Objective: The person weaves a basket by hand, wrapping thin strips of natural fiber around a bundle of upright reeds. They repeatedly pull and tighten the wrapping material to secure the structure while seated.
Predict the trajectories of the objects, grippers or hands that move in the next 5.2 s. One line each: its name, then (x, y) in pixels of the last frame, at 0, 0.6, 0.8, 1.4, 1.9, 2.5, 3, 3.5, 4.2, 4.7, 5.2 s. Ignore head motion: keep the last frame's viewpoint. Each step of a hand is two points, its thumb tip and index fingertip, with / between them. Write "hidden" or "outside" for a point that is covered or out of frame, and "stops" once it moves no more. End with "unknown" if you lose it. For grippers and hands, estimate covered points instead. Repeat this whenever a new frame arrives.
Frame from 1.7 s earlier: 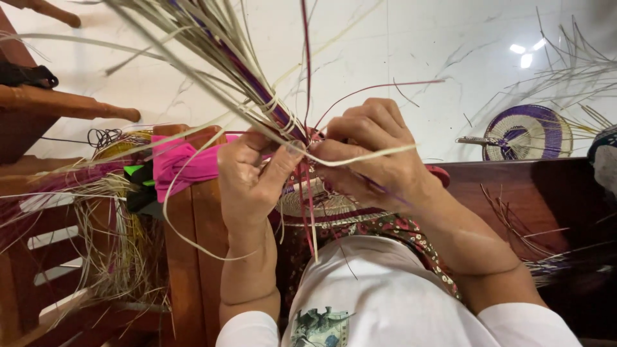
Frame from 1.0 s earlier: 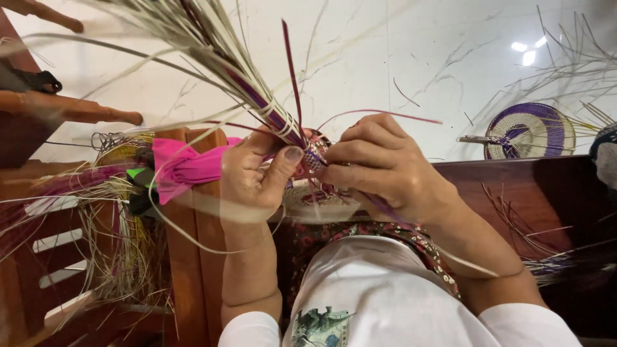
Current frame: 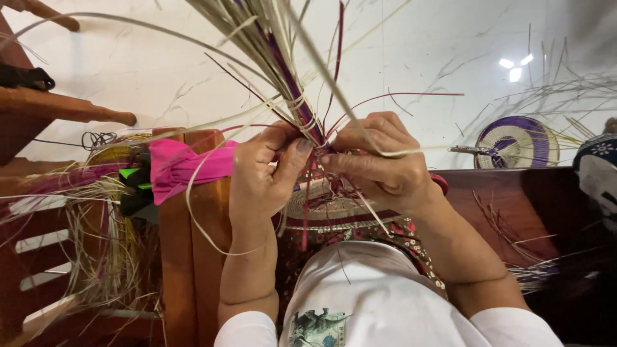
woven red-rimmed fan with reed bundle handle: (321, 152) (320, 153) (323, 155) (320, 151) (324, 154) (322, 165) (317, 168) (279, 164) (266, 170) (272, 169) (273, 170)
left hand: (305, 142)/(309, 147) (309, 144)/(310, 141) (305, 149)/(308, 156) (311, 146)/(313, 143) (314, 147)/(302, 150) (313, 157)/(318, 145) (300, 162)/(309, 153) (265, 162)/(267, 133) (259, 169)/(244, 161) (268, 165)/(235, 150) (263, 168)/(257, 150)
right hand: (341, 159)/(326, 163) (337, 156)/(321, 155) (328, 143)/(327, 123) (327, 136)/(333, 115) (331, 189)/(311, 181) (332, 184)/(323, 173) (383, 203)/(358, 192) (290, 145)/(286, 156) (271, 173)/(264, 164) (277, 161)/(274, 160) (274, 159)/(267, 147)

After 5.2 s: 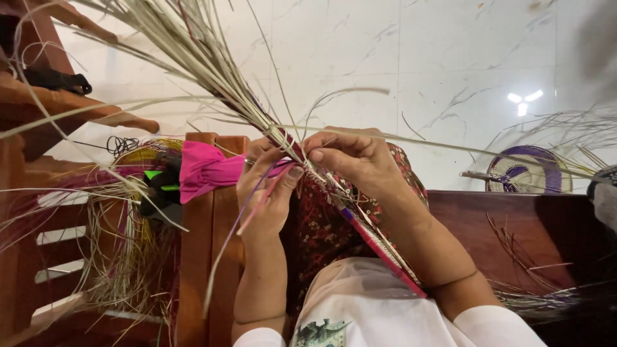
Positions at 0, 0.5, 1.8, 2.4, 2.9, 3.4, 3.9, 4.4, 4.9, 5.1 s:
woven red-rimmed fan with reed bundle handle: (308, 166) (305, 166) (322, 126) (334, 132) (343, 134) (335, 136) (355, 129) (348, 125) stops
left hand: (301, 163)/(295, 146) (298, 163)/(291, 161) (312, 126)/(309, 127) (325, 136)/(333, 132) (332, 131)/(340, 130) (326, 136)/(324, 135) (344, 144)/(350, 141) (340, 131)/(334, 131) (328, 123)/(327, 116) (332, 135)/(335, 137)
right hand: (310, 156)/(304, 145) (302, 157)/(301, 148) (321, 128)/(324, 121) (334, 131)/(338, 126) (341, 128)/(345, 122) (343, 125)/(338, 123) (340, 111)/(335, 112) (352, 128)/(338, 120) (351, 130)/(334, 125) (349, 115)/(329, 108)

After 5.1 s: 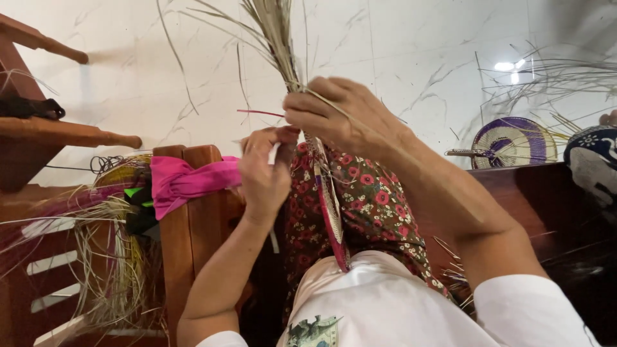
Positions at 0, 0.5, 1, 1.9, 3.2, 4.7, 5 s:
woven red-rimmed fan with reed bundle handle: (307, 127) (300, 128) (302, 127) (299, 133) (297, 130) (293, 124) (289, 132)
left hand: (292, 139)/(293, 142) (290, 138)/(286, 135) (281, 136)/(281, 129) (270, 131)/(269, 125) (268, 130)/(269, 126) (286, 152)/(283, 153) (267, 139)/(265, 136)
right hand: (302, 119)/(278, 115) (269, 125)/(286, 117) (288, 133)/(283, 125) (289, 135)/(268, 135) (291, 132)/(271, 131) (248, 120)/(257, 120) (279, 140)/(272, 139)

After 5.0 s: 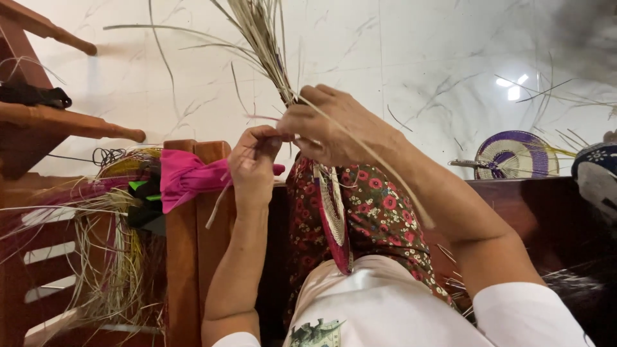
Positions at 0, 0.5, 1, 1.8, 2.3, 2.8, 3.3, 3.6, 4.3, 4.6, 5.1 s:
left hand: (281, 138)/(280, 135) (281, 155)/(281, 166) (279, 136)/(279, 132) (282, 140)/(281, 143) (274, 140)/(271, 135) (277, 138)/(277, 140) (268, 142)/(266, 139) (280, 152)/(287, 157) (272, 142)/(268, 142) (280, 153)/(286, 157) (262, 143)/(265, 142)
right hand: (294, 140)/(288, 139) (277, 125)/(272, 123) (295, 136)/(283, 135) (276, 127)/(269, 125) (284, 137)/(272, 138) (273, 132)/(265, 129) (282, 134)/(273, 136) (262, 121)/(263, 123) (276, 132)/(272, 134) (265, 133)/(261, 131) (281, 130)/(274, 135)

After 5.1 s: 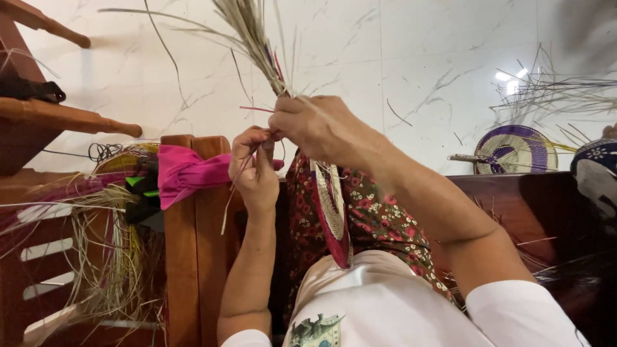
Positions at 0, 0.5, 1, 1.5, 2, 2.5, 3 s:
woven red-rimmed fan with reed bundle handle: (301, 128) (304, 134) (311, 124) (309, 126) (314, 128) (310, 132) (312, 133)
left hand: (262, 140)/(266, 138) (284, 149)/(271, 123) (284, 128)/(279, 128) (286, 131)/(287, 135) (294, 136)/(301, 135) (293, 145)/(298, 135) (299, 147)/(298, 139)
right hand: (281, 126)/(275, 132) (304, 121)/(284, 127) (305, 118)/(292, 126) (309, 140)/(290, 137) (310, 153)/(302, 150) (303, 164)/(302, 155) (306, 151)/(307, 148)

